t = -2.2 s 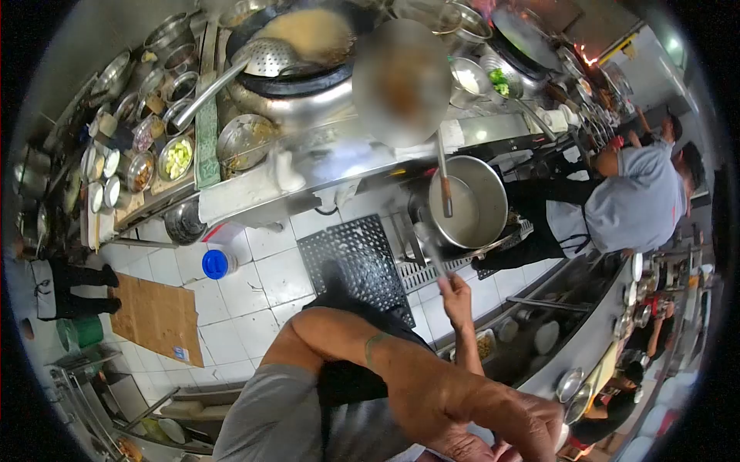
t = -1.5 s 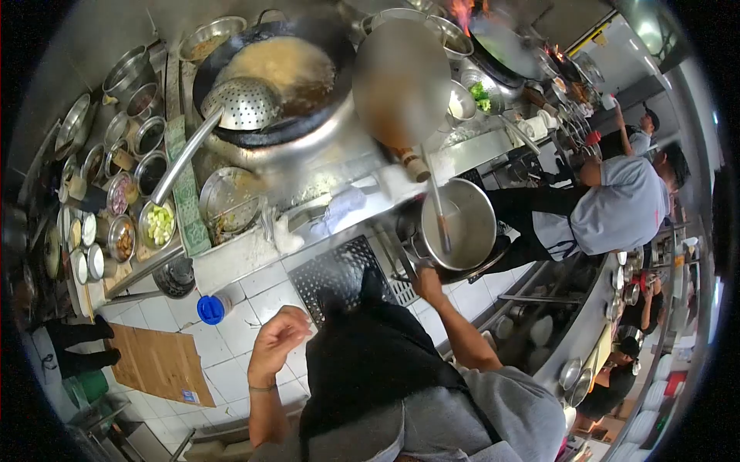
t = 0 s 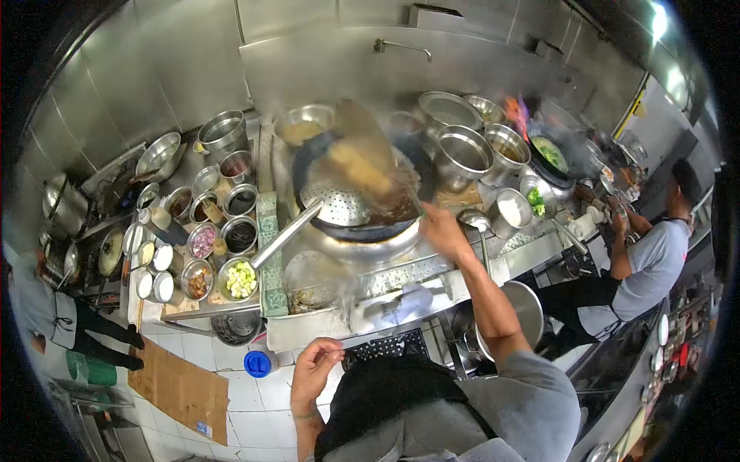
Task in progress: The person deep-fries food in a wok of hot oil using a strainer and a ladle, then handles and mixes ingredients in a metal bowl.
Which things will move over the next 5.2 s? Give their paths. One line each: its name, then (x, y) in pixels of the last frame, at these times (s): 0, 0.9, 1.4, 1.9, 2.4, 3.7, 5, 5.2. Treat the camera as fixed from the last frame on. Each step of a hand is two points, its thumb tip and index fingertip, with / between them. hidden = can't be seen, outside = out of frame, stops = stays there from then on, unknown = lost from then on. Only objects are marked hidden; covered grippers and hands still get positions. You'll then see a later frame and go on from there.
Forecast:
fine wire mesh strainer: (364, 144) (387, 138) (375, 128) (373, 127) (394, 140) (435, 183) (393, 165) (358, 171)
left hand: (338, 353)/(337, 350) (337, 354)/(337, 350) (368, 357)/(367, 354) (357, 360)/(356, 356) (363, 351)/(363, 347) (386, 342)/(386, 337) (423, 285)/(419, 273) (361, 277)/(359, 272)
right hand: (424, 221)/(417, 201) (443, 238)/(437, 218) (423, 224)/(417, 206) (424, 217)/(415, 200) (445, 225)/(437, 206) (531, 284)/(523, 261) (492, 312)/(495, 303) (490, 328)/(502, 314)

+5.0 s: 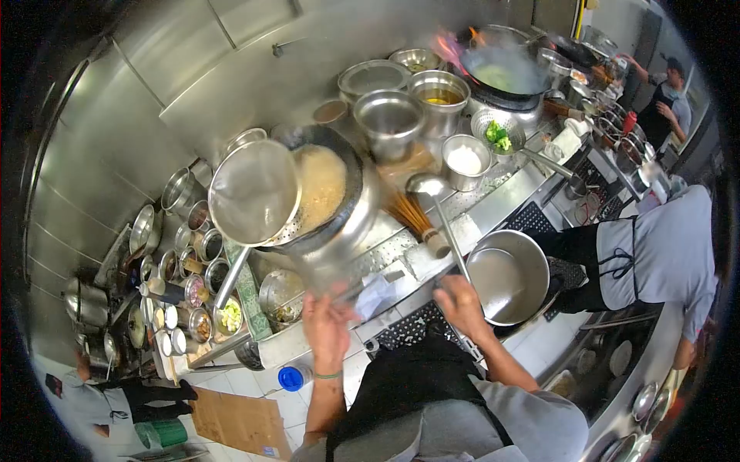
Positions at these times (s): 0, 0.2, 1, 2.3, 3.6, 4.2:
fine wire mesh strainer: (254, 193) (237, 209) (236, 171) (224, 168) (231, 181) (207, 179)
long steel ladle with wooden grip: (425, 187) (425, 186) (370, 141) (298, 178) (276, 120) (308, 154)
left hand: (326, 294)/(323, 283) (272, 300)/(271, 296) (216, 246)/(217, 246) (204, 233)/(204, 229) (215, 243)/(223, 239) (204, 242)/(204, 244)
right hand: (441, 293)/(445, 281) (468, 299)/(480, 280) (415, 287)/(419, 286) (280, 207)/(281, 212) (304, 198)/(305, 175) (328, 224)/(332, 221)

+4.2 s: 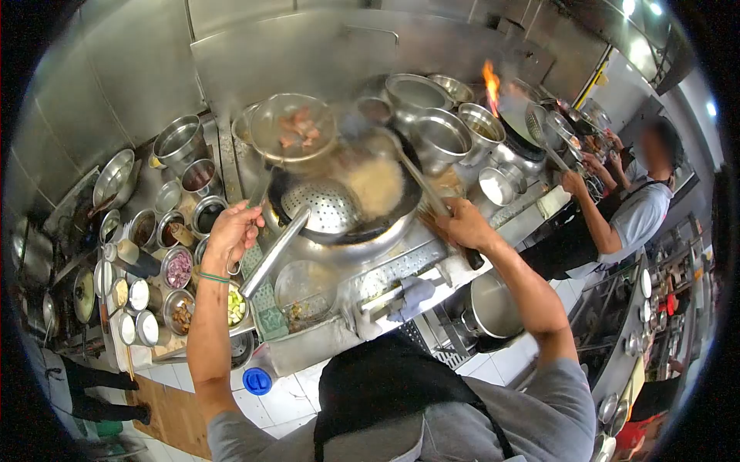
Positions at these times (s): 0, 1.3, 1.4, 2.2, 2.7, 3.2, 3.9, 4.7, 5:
fine wire mesh strainer: (293, 127) (329, 146) (332, 148) (300, 129) (297, 150) (301, 150) (297, 140) (319, 156) (310, 152)
long steel ladle with wooden grip: (376, 144) (351, 120) (352, 107) (387, 174) (361, 147) (359, 110) (388, 182) (341, 124) (371, 104)
left hand: (259, 207)/(256, 209) (301, 209)/(300, 211) (301, 212)/(300, 213) (266, 211)/(263, 207) (273, 223)/(270, 223) (274, 226)/(273, 223) (262, 223)/(262, 218) (286, 233)/(280, 226) (278, 226)/(275, 223)
right hand: (441, 220)/(438, 217) (420, 164)/(426, 170) (426, 176)/(423, 180) (455, 236)/(459, 242) (455, 171)/(446, 181) (447, 226)/(443, 199) (462, 246)/(466, 256) (419, 192)/(416, 196) (432, 200)/(429, 183)

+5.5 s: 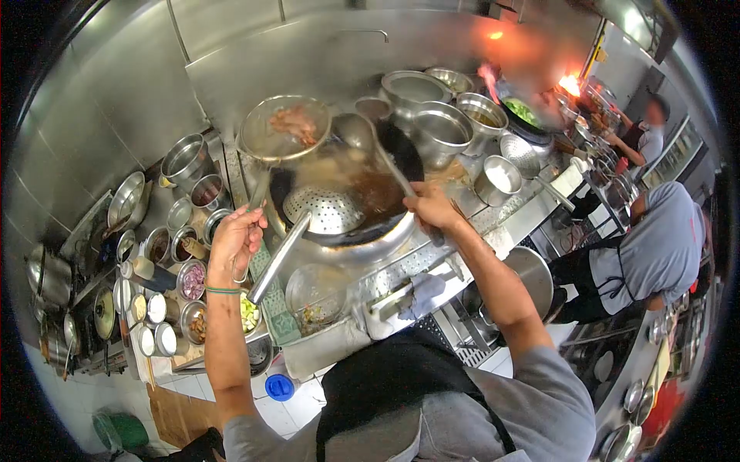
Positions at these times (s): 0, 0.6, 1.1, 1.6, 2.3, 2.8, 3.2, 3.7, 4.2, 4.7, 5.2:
fine wire mesh strainer: (284, 128) (309, 153) (298, 129) (290, 123) (297, 160) (297, 154) (296, 143) (318, 154) (310, 143) (318, 156) (330, 120)
long steel ladle with wooden grip: (353, 133) (337, 117) (363, 103) (346, 136) (338, 128) (365, 138) (372, 130) (325, 74) (342, 98) (326, 122) (360, 98)
left hand: (258, 208)/(261, 206) (285, 220)/(284, 218) (269, 208)/(270, 208) (256, 206)/(254, 209) (284, 228)/(280, 229) (279, 228)/(275, 223) (280, 220)/(279, 218) (310, 232)/(309, 233) (309, 228)/(313, 224) (329, 243)/(331, 243) (348, 228)/(351, 228)
right hand: (408, 198)/(406, 198) (418, 163)/(414, 169) (419, 193)/(414, 182) (399, 213)/(398, 213) (425, 181)/(418, 185) (430, 223)/(425, 207) (448, 213)/(450, 215) (412, 230)/(412, 202) (423, 202)/(422, 183) (391, 215)/(392, 195) (388, 201)/(385, 208)

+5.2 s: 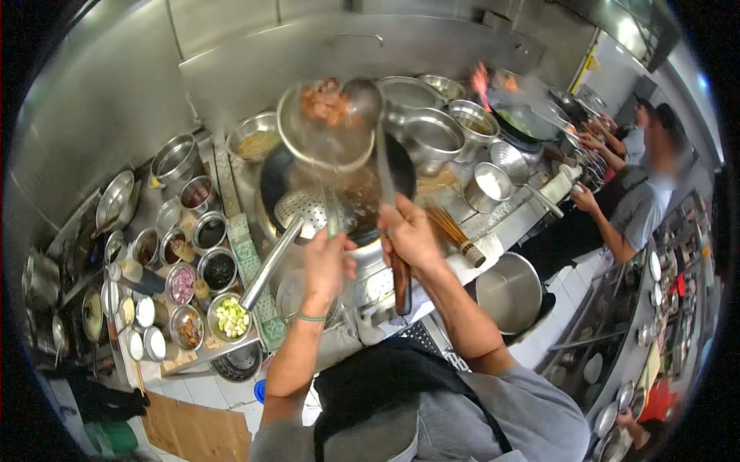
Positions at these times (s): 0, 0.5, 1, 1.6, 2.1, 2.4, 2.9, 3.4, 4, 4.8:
fine wire mesh strainer: (327, 125) (332, 167) (352, 132) (369, 63) (438, 89) (438, 127) stops
long steel ladle with wooden grip: (360, 104) (360, 144) (370, 155) (476, 159) (502, 192) (522, 212) (556, 288) (625, 341) (642, 379) hidden
left hand: (342, 234)/(345, 234) (337, 264)/(339, 266) (325, 222)/(326, 224) (375, 106)/(370, 106) (452, 149)/(450, 147) (455, 177)/(449, 180) (529, 265)/(528, 255) (503, 317)/(501, 311) (556, 326)/(554, 326) unknown
right hand: (384, 208)/(381, 215) (437, 205)/(416, 207) (457, 230)/(439, 227) (552, 256)/(537, 247) (559, 273)/(547, 263) (562, 300)/(553, 291) (555, 371)/(552, 373) (596, 407)/(595, 397) (618, 400)/(616, 401) unknown

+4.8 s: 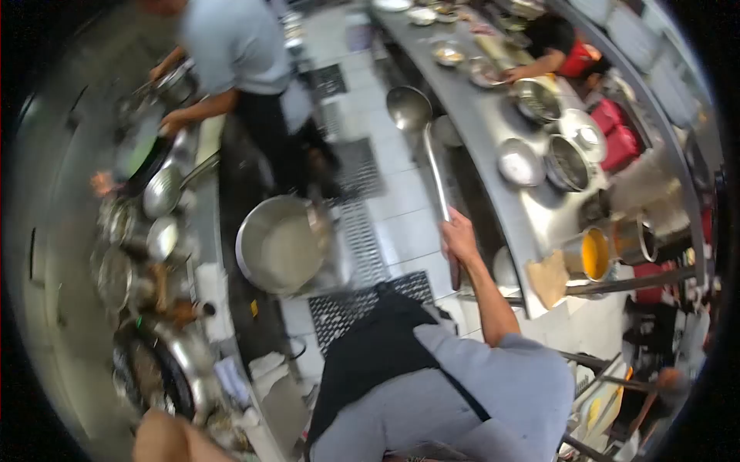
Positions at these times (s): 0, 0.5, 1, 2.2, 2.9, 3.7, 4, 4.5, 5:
fine wire mesh strainer: (114, 277) (114, 277) (114, 277) (111, 296) (124, 384) (146, 399) (146, 409) (142, 404) (142, 411)
long steel ladle with wooden grip: hidden hidden (179, 268) (171, 283) stops
large perforated steel skimmer: (160, 404) (160, 404) (160, 404) (143, 415) (219, 451) (220, 443) stops

